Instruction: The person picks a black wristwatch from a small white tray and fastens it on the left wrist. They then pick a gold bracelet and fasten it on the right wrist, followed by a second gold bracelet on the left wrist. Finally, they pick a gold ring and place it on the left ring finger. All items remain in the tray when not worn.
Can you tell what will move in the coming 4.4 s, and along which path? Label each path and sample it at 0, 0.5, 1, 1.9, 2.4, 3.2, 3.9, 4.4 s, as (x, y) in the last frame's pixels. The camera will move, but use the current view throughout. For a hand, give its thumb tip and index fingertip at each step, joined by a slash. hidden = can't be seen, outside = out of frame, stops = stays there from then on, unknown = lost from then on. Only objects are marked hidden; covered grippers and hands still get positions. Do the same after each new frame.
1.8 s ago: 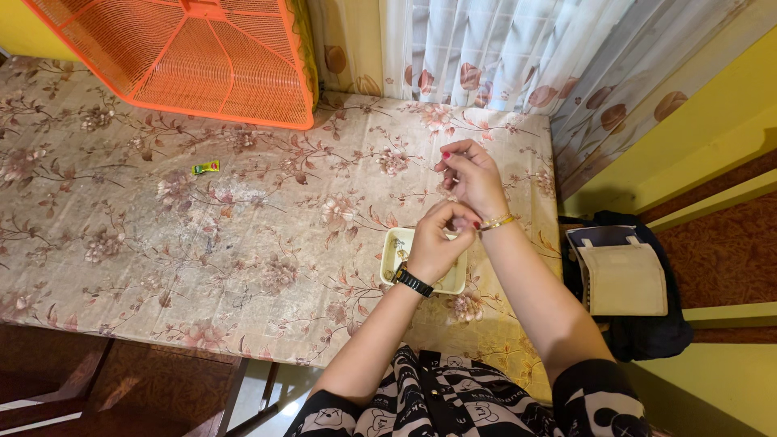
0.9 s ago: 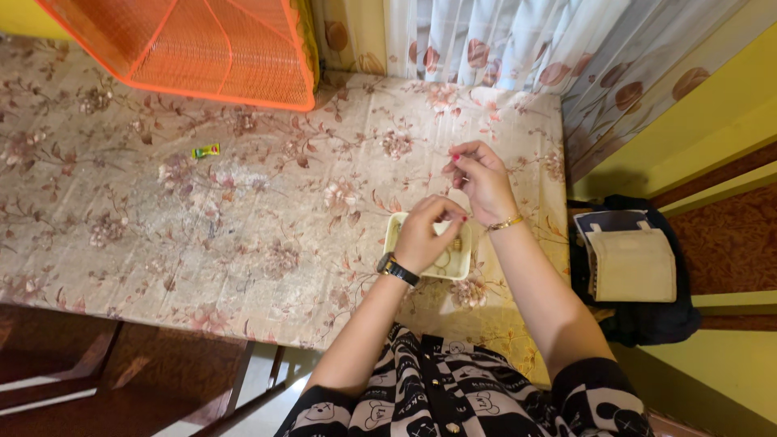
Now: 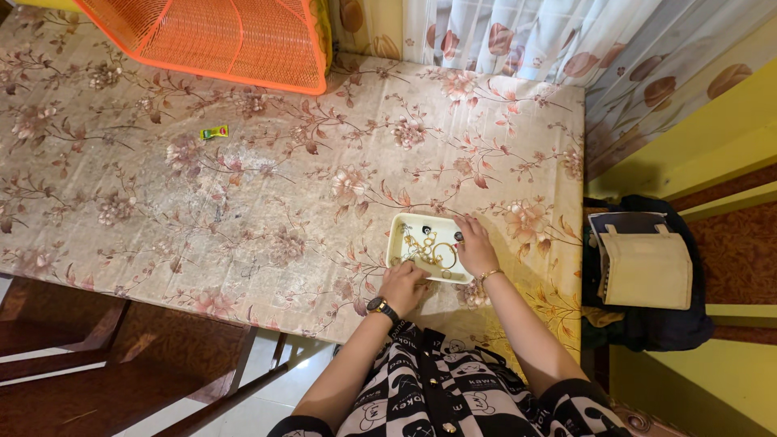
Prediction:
gold bangle bracelet: (444, 255) (444, 255) (446, 255) (442, 238) (443, 237) (449, 236) (448, 236) (455, 223)
left hand: (423, 287)/(426, 276) (408, 267)/(409, 253) (407, 260)/(407, 251) (427, 230)/(434, 234) (421, 221)/(429, 225) (433, 221)/(447, 215) (422, 212)/(425, 225) (412, 206)/(422, 215)
right hand: (460, 244)/(457, 218) (450, 249)/(448, 247) (452, 245)/(452, 245) (455, 236)/(454, 229) (458, 239)/(453, 231) (455, 247)/(443, 238) (470, 235)/(465, 240) (483, 225)/(474, 210)

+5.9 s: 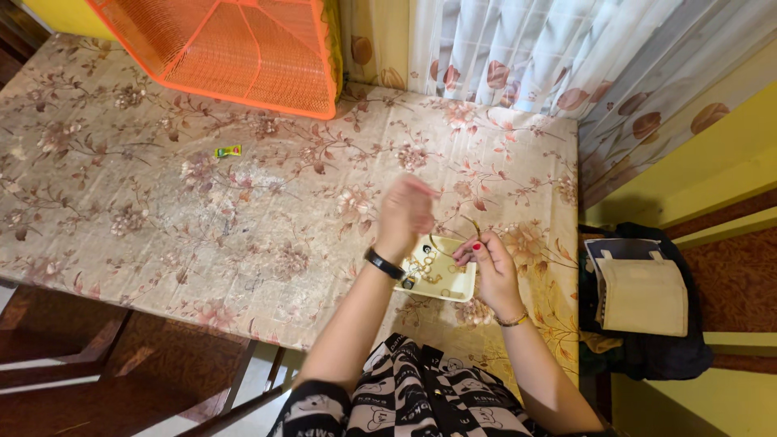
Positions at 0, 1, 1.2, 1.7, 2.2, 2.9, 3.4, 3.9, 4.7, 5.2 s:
gold bangle bracelet: (459, 237) (432, 254) (436, 256) (448, 265) (449, 273) (443, 271) (439, 265) (436, 264) (429, 266) (424, 274)
left hand: (453, 204)/(447, 202) (482, 218)/(482, 210) (494, 213)/(495, 208) (498, 210)/(507, 206) (508, 217)/(516, 210) (522, 224)/(526, 215) (474, 192)/(474, 183) (474, 192)/(475, 183) (460, 260)/(459, 254) (467, 254)/(459, 253)
right hand: (475, 244)/(467, 250) (447, 267)/(464, 258) (456, 268)/(453, 249) (474, 280)/(423, 247) (466, 291)/(427, 253) (462, 286)/(434, 251) (460, 270)/(436, 233) (455, 270)/(436, 235) (432, 297)/(437, 247) (422, 292)/(414, 258)

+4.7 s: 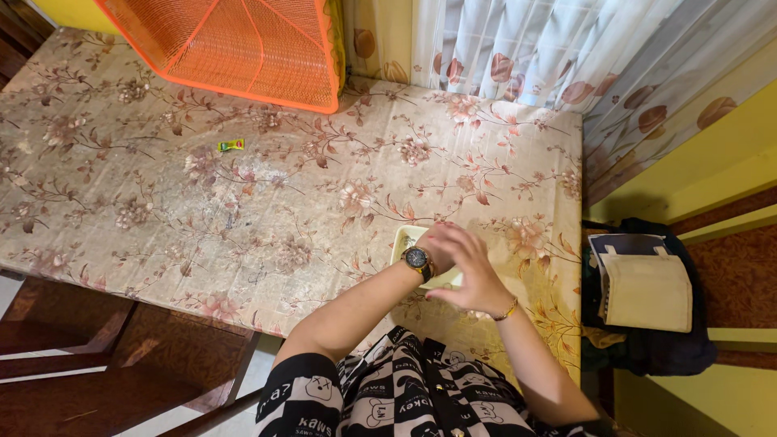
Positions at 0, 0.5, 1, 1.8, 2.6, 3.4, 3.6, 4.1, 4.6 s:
gold bangle bracelet: (429, 262) (423, 270) (428, 264) (430, 242) (434, 254) (413, 246) stops
left hand: (460, 256)/(459, 250) (467, 250)/(459, 250) (454, 255)/(449, 253) (478, 205)/(483, 201) (483, 186)/(486, 179) (354, 165)/(382, 147) (355, 165)/(384, 148) (361, 165)/(386, 150) (373, 161)/(396, 152)
right hand: (431, 294)/(436, 243) (421, 289)/(414, 254) (440, 261)/(427, 247) (450, 260)/(431, 250) (457, 265)/(415, 235) (421, 250)/(436, 226) (422, 246)/(434, 232) (424, 240)/(443, 235) (432, 246)/(439, 239)

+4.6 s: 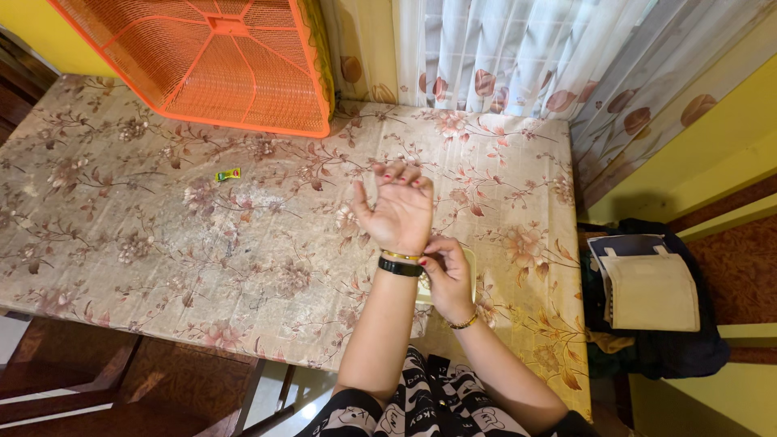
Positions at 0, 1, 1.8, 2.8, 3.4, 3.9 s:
gold bangle bracelet: (402, 256) (411, 248) (410, 253) (406, 251) (410, 245) (425, 249)
left hand: (354, 182)/(375, 172) (387, 178)/(406, 171) (361, 182)/(386, 171) (374, 173)/(386, 168) (385, 172)/(394, 170) (462, 173)/(468, 169)
right hand: (421, 259)/(428, 252) (439, 249)/(417, 242) (417, 253)/(421, 244) (429, 259)/(423, 254) (433, 258)/(435, 253) (441, 262)/(446, 258)

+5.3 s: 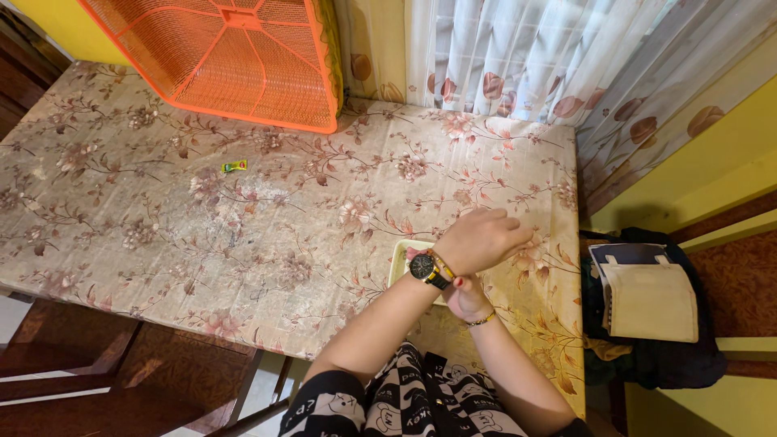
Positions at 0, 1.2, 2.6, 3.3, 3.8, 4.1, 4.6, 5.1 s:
gold bangle bracelet: (443, 263) hidden (366, 309) (365, 308) (376, 305) (374, 304) (379, 304) (384, 302)
gold ring with dark stone: hidden hidden hidden hidden (426, 259) (426, 258) (431, 249) (438, 248)
left hand: (525, 244)/(518, 238) (449, 258)/(454, 254) (396, 284)/(392, 257) (390, 280)/(393, 259) (414, 259)/(419, 256) (415, 256)/(421, 255) (423, 254)/(425, 249) (431, 256)/(431, 248)
right hand: (455, 282)/(420, 252) (406, 297)/(394, 270) (437, 274)/(431, 269) (436, 273)/(437, 273) (426, 261)/(431, 247) (423, 261)/(423, 246) (434, 253)/(437, 241) (444, 255)/(447, 239)

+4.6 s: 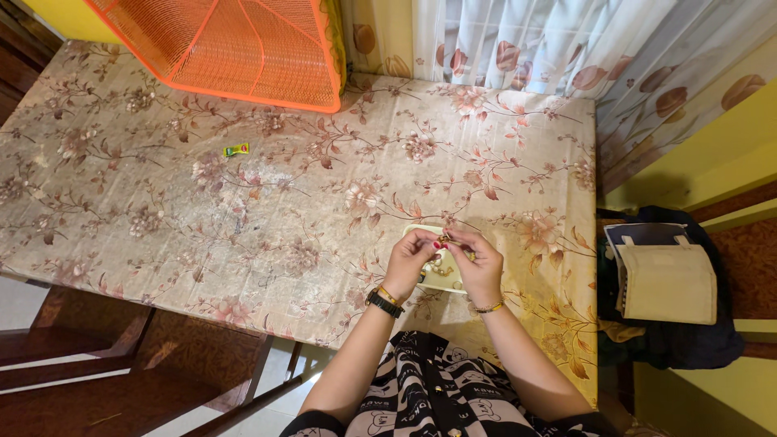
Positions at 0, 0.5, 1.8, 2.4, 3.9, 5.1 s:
gold bangle bracelet: (390, 296) (396, 298) (413, 302) (419, 300) (418, 296) (401, 289)
gold ring with dark stone: (444, 238) (452, 238) (472, 231) (475, 246) (474, 253) (460, 248)
left hand: (435, 244)/(438, 238) (445, 248)/(446, 240) (461, 291)/(475, 257) (465, 292)/(485, 263) (463, 292)/(469, 290) (460, 304)/(450, 300)
right hand: (449, 244)/(451, 231) (459, 246)/(463, 229) (479, 237)/(474, 223) (483, 254)/(478, 222) (481, 257)/(481, 234) (466, 259)/(460, 247)

